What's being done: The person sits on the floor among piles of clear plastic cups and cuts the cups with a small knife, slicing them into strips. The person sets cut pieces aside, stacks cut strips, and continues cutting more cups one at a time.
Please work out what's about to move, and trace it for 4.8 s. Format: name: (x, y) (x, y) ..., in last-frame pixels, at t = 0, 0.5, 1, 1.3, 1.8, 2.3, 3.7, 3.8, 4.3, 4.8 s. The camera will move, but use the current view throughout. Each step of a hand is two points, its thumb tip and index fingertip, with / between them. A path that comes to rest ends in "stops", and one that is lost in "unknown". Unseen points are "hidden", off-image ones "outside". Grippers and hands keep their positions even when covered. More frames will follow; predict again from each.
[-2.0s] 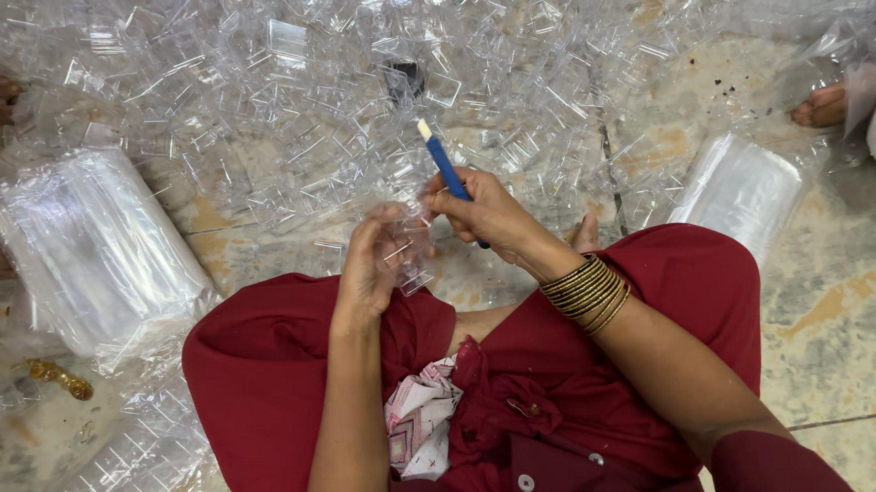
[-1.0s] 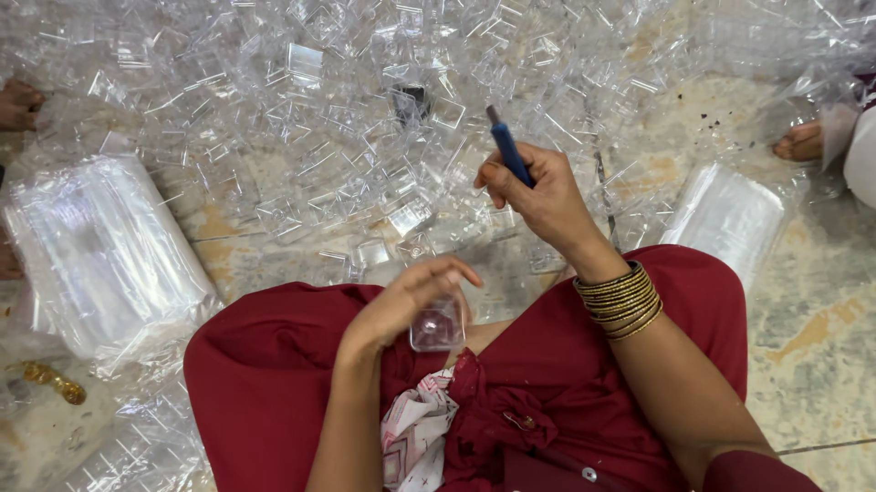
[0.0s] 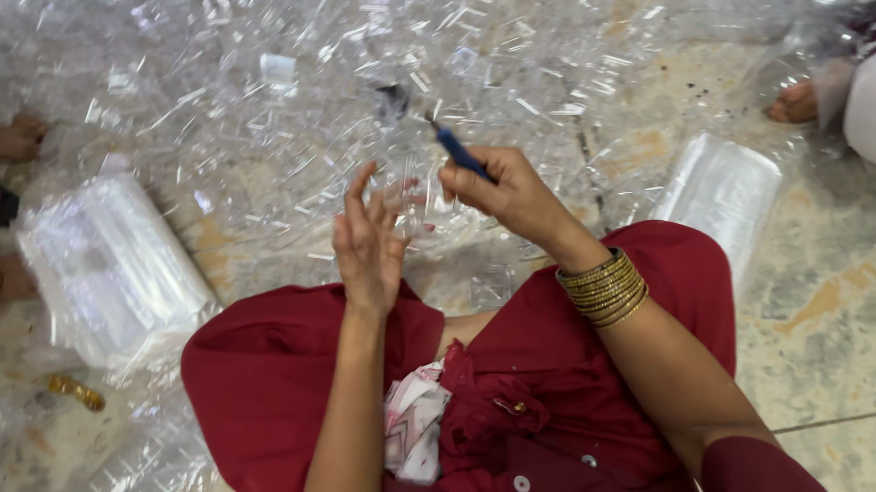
small blue-handled knife: (463, 154) (395, 192) (377, 208) (379, 218) (389, 220) (386, 230) (413, 223) (395, 206) (401, 244) (402, 263)
clear square plastic cup: (415, 212) (320, 210) (316, 218) (327, 219) (339, 223) (343, 224) (344, 232) (344, 226) (347, 235) (344, 239)
left hand: (348, 231)/(379, 175) (253, 187)/(289, 184) (268, 178)/(302, 182) (271, 186)/(308, 190) (279, 193)/(321, 192) (288, 195)/(328, 196) (307, 212)/(306, 200) (287, 218)/(293, 200) (307, 231)/(328, 203) (301, 237)/(319, 213)
right hand: (447, 175)/(448, 196) (393, 196)/(382, 179) (389, 206)/(366, 192) (374, 246)/(382, 209) (387, 232)/(394, 210) (385, 245)/(406, 227) (386, 248)/(394, 239) (398, 205)/(395, 219) (376, 284)/(418, 260) (375, 281)/(414, 279)

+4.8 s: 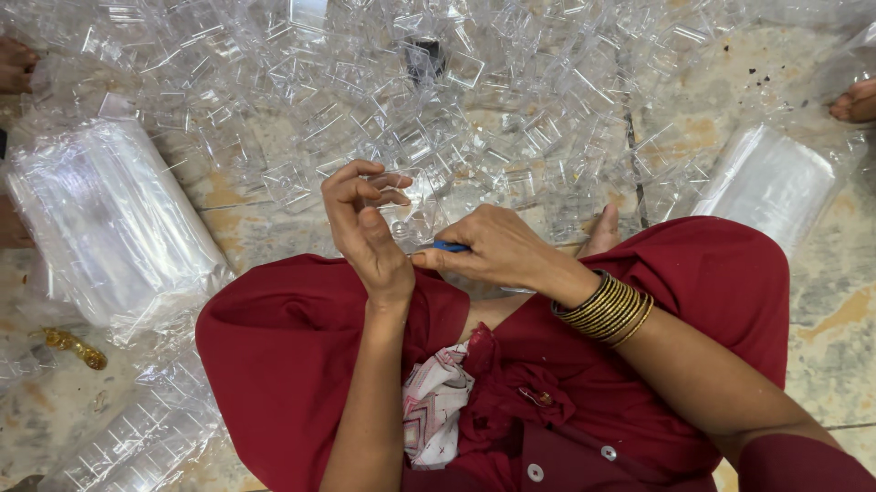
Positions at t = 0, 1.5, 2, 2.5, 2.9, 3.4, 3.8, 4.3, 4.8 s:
small blue-handled knife: (452, 246) (490, 183) (457, 247) (452, 218) (448, 231) (462, 201) (459, 219) (475, 202) (500, 190)
clear square plastic cup: (407, 219) (431, 214) (404, 206) (390, 229) (395, 234) (406, 207) (399, 221) (436, 235) (425, 227)
left hand: (366, 215)/(376, 187) (405, 200)/(426, 162) (345, 190)/(393, 152) (353, 205)/(351, 165) (389, 204)/(384, 178) (364, 177)/(375, 156) (325, 200)/(358, 170) (357, 181)/(428, 172) (377, 190)/(429, 179)
right hand: (425, 264)/(460, 263) (470, 196)/(469, 164) (438, 244)/(419, 230) (433, 269)/(460, 224) (428, 267)/(467, 243) (441, 224)/(475, 215) (436, 240)/(467, 236) (449, 220)/(451, 201) (477, 188)/(477, 207)

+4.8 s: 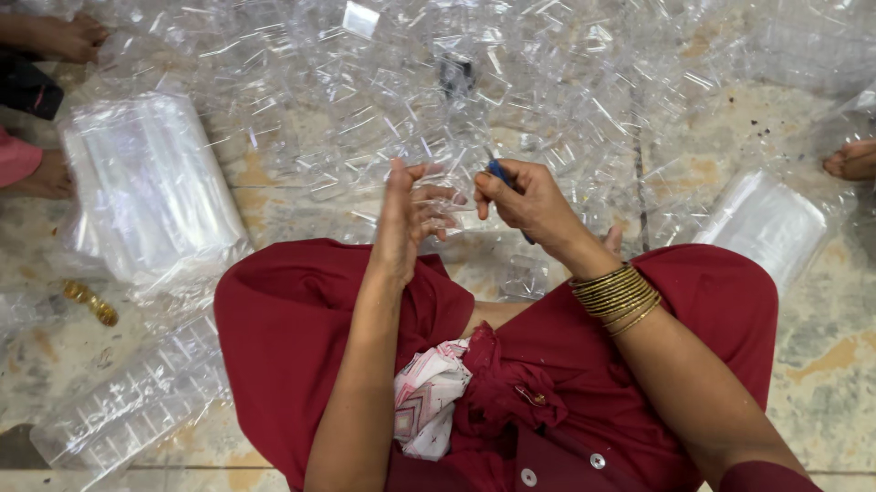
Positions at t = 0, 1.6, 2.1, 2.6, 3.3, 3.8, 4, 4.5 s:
small blue-handled knife: (504, 183) hidden hidden hidden (272, 451) (217, 480) (232, 479) (208, 475)
clear square plastic cup: (431, 209) outside outside (221, 486) outside outside outside outside
left hand: (392, 168)/(440, 171) outside (246, 486)/(192, 490) (256, 487)/outside outside outside outside outside

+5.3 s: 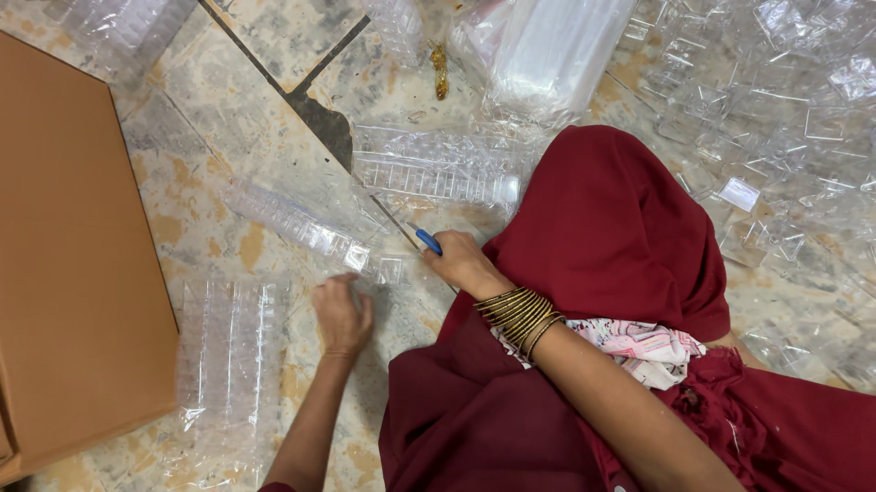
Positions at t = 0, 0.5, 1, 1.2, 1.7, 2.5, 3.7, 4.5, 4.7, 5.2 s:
small blue-handled knife: (430, 242) (418, 253) (421, 241) (423, 242) (425, 240) (413, 253) (814, 222) outside outside outside
long stack of nested clear cups: (301, 227) (309, 233) (312, 238) (326, 242) (321, 245) (317, 249) hidden hidden hidden hidden
clear square plastic cup: hidden hidden hidden hidden hidden hidden (792, 232) outside (871, 178) (853, 167)
left hand: (359, 287)/(350, 270) (245, 162)/(197, 137) (246, 191)/(225, 196) (280, 218)/(244, 191) (288, 234)/(249, 205) (226, 227)/(194, 223) (849, 93)/(825, 106) outside outside/(874, 119) outside/(867, 95)
right hand: (425, 255)/(436, 259) (408, 270)/(424, 278) (410, 256)/(415, 266) (416, 254)/(418, 265) (418, 251)/(428, 248) (423, 262)/(424, 260) (805, 255)/(825, 218) outside outside (874, 223)/(845, 220)

